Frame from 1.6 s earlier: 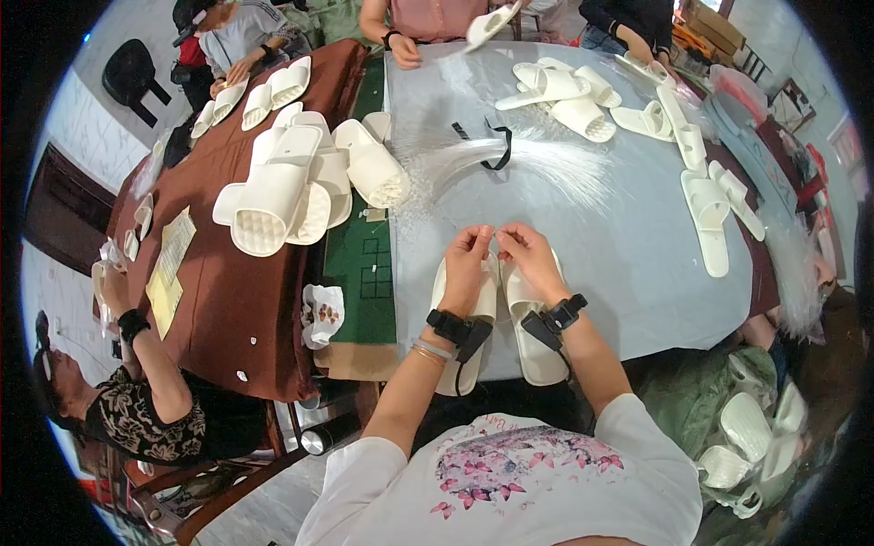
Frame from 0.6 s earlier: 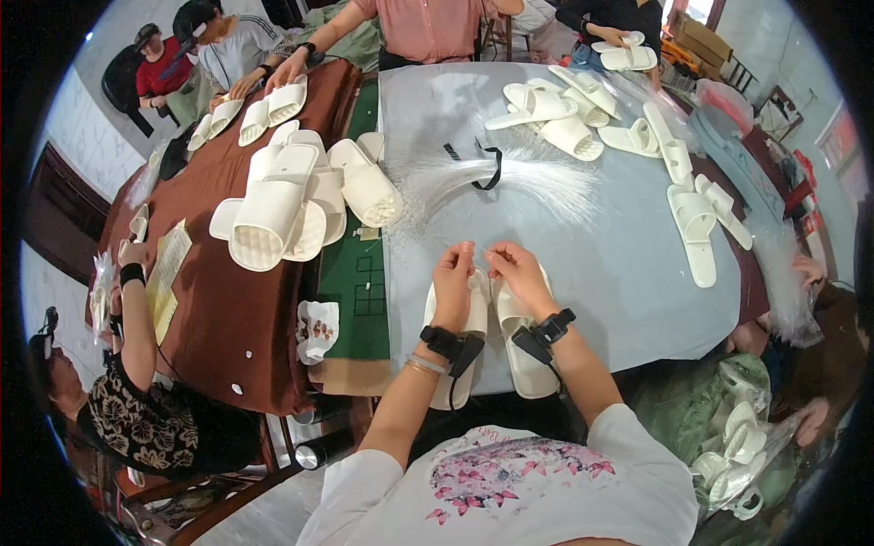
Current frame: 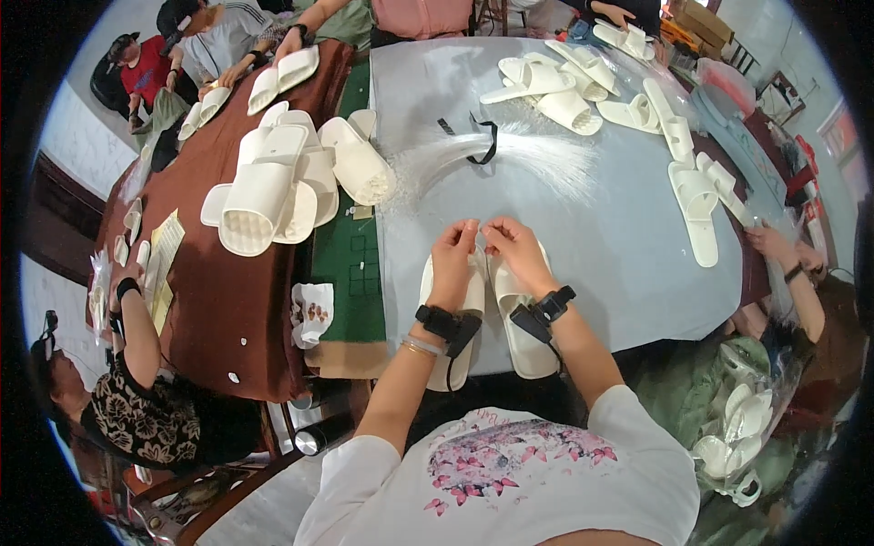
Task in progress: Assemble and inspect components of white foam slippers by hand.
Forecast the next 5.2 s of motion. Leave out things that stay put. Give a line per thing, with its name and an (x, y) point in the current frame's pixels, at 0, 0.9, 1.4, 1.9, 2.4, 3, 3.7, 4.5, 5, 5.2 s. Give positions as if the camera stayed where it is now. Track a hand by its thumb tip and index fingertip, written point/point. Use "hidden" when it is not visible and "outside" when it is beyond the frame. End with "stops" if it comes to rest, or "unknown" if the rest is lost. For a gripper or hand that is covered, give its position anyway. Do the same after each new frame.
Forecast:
white foam slipper: (452, 322) (452, 322) (452, 322) (452, 322) (619, 221) (687, 173) stops
white foam slipper: (524, 317) (524, 317) (524, 317) (524, 317) (656, 256) (704, 221) stops
black ribbon: (486, 142) (486, 142) (486, 142) (486, 142) (486, 142) (486, 142) (481, 149) (491, 112) (493, 123) (489, 122)
left hand: (473, 224)/(478, 227) (472, 225)/(477, 224) (472, 222)/(476, 222) (482, 225)/(480, 225) (415, 221)/(418, 214) (426, 110)/(426, 111) (436, 124)/(429, 120) (479, 100)/(480, 100) (483, 130)/(487, 126) (482, 130)/(483, 128)
right hand: (487, 230)/(484, 233) (486, 230)/(483, 233) (486, 227)/(483, 230) (490, 226)/(487, 230) (721, 179)/(717, 175) (512, 121)/(511, 119) (494, 125)/(496, 124) (492, 98)/(485, 107) (501, 88)/(489, 85) (497, 92)/(487, 87)

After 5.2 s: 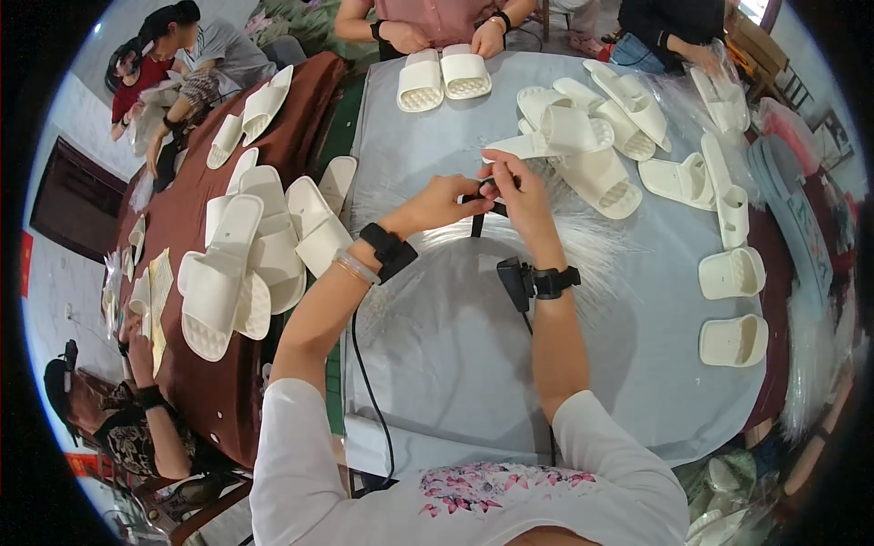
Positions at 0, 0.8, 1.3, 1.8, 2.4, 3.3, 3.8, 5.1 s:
left hand: (478, 206)/(482, 200) (463, 213)/(472, 205) (464, 203)/(466, 192) (463, 200)/(459, 192) (479, 191)/(480, 185) (471, 206)/(474, 204) (469, 219)/(475, 208) (463, 209)/(466, 194)
right hand: (497, 164)/(487, 151) (489, 211)/(487, 202) (488, 198)/(486, 194) (506, 205)/(506, 201) (484, 197)/(491, 183) (484, 213)/(486, 218) (484, 221)/(480, 203) (482, 203)/(478, 208)

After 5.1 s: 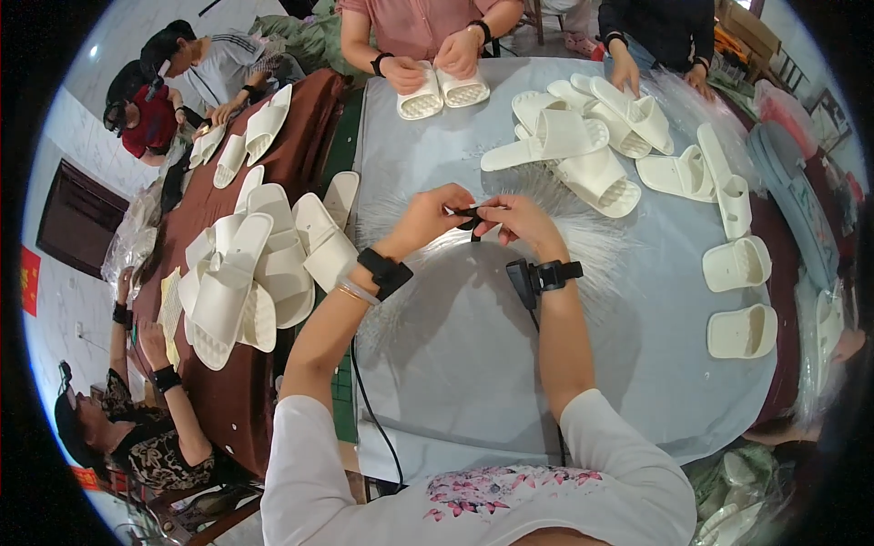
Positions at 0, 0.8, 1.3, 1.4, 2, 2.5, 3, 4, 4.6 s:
white foam slipper: (229, 292) (229, 292) (229, 292) (220, 297) (164, 322) (477, 414) (487, 359) (504, 365) (504, 365)
white foam slipper: (258, 311) (258, 311) (258, 311) (258, 311) (223, 431) (454, 440) (470, 433) (459, 440) (459, 440)
left hand: (465, 216)/(468, 201) (445, 233)/(445, 229) (322, 270)/(293, 229) (274, 287)/(232, 243) (216, 353)/(162, 329) (426, 412)/(404, 376) (463, 436)/(456, 400) (296, 389)/(296, 389) (296, 387)/(295, 392)
right hand: (484, 209)/(480, 214) (518, 193)/(515, 198) (485, 171)/(483, 179) (452, 190)/(452, 192) (324, 421)/(228, 379) (567, 427)/(561, 420) (508, 405)/(508, 373) (501, 417)/(510, 401) (491, 428)/(498, 405)

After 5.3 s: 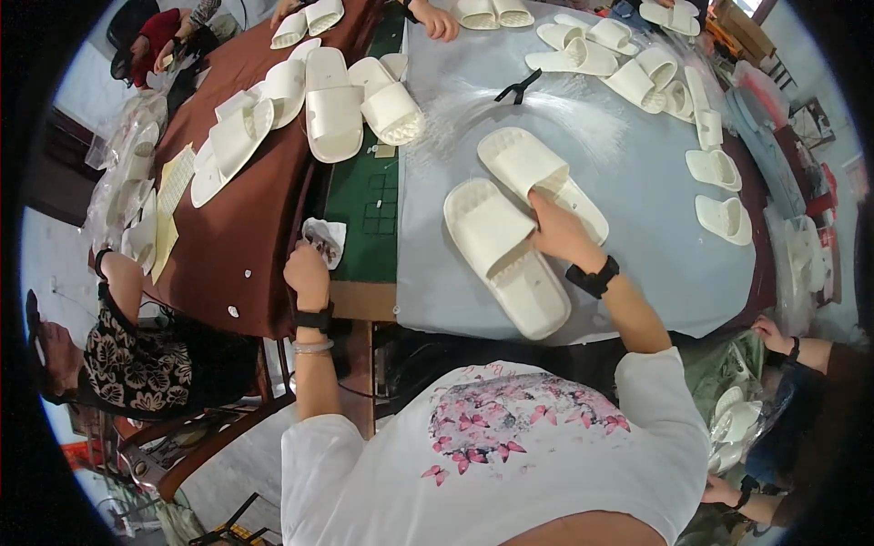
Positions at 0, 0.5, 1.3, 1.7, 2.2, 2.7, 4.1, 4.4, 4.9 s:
white foam slipper: (541, 183) (567, 227) stops
thin clear plastic tie: hidden hidden hidden (490, 285) (535, 314) (481, 286) (503, 225) (502, 218) (536, 227)
left hand: (309, 249)/(307, 254) (372, 286)/(361, 276) outside (500, 314)/(513, 325) (506, 305)/(516, 310) (449, 265)/(462, 259) (508, 244)/(515, 240) (508, 240)/(513, 238) (514, 248)/(519, 239)
right hand: (528, 231)/(531, 196) (536, 249)/(549, 227) (435, 240)/(434, 237) (495, 234)/(487, 237) (565, 330)/(560, 336) (615, 320)/(609, 321) (494, 201)/(494, 198) (490, 201)/(492, 202) (549, 187)/(543, 186)

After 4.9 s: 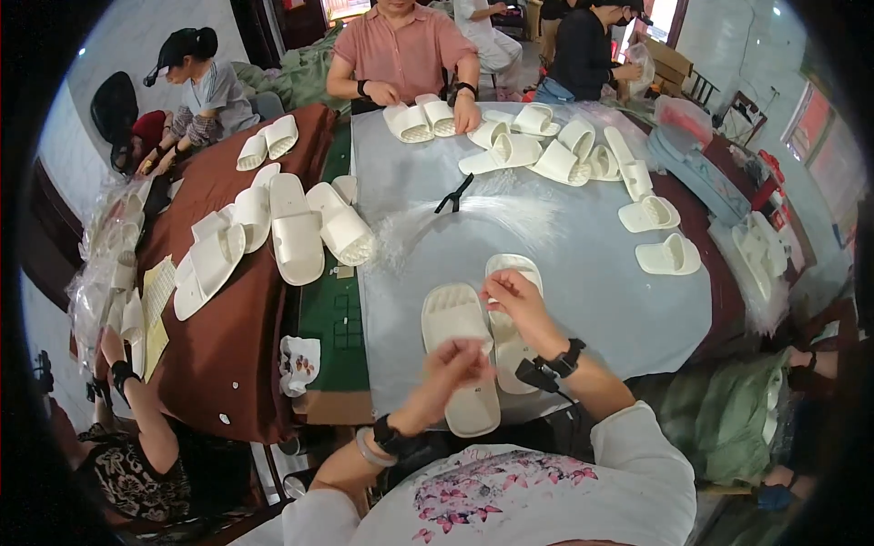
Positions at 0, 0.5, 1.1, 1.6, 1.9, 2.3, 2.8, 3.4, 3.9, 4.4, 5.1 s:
thin clear plastic tie: (485, 321) (495, 263) (510, 304) (498, 300) (502, 281) (498, 336) (506, 322) (494, 311) (484, 301) (470, 304) (464, 310)
left hand: (469, 343)/(473, 334) (488, 255)/(487, 259) (513, 292)/(507, 292) (499, 281)/(499, 283) (497, 277)/(497, 272) (499, 329)/(496, 326) (509, 321)/(502, 319) (513, 333)/(513, 317) (486, 307)/(485, 300) (466, 310)/(458, 294) (473, 311)/(462, 294)
right hand: (490, 283)/(485, 283) (538, 334)/(532, 336) (522, 323)/(514, 323) (509, 326)/(504, 313) (528, 331)/(522, 322) (478, 415)/(443, 458) (382, 482)/(352, 528) (293, 347)/(287, 343) (451, 282)/(443, 271) (500, 304)/(498, 296) (472, 329)/(471, 322)

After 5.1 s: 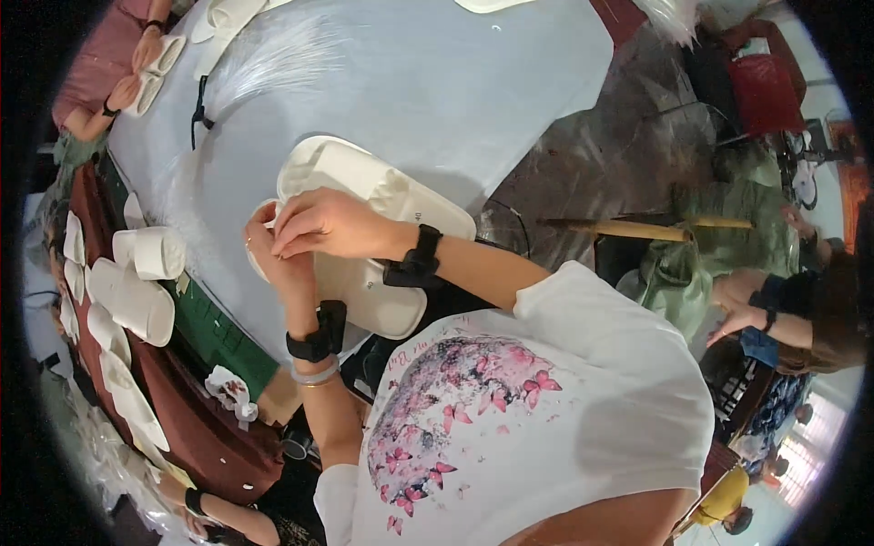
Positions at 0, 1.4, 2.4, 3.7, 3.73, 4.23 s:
thin clear plastic tie: (276, 235) (284, 213) (291, 211) (303, 210) (303, 208) hidden
left hand: (293, 217)/(271, 209) (280, 226)/(282, 215) (289, 222)/(290, 214) (297, 221)/(296, 220) (299, 219)/(298, 218) (291, 236)/(268, 230)
right hand: (288, 258)/(279, 254) (298, 214)/(296, 207) (300, 215)/(299, 206) (309, 213)/(317, 199) (310, 212)/(318, 197) (366, 251)/(366, 223)

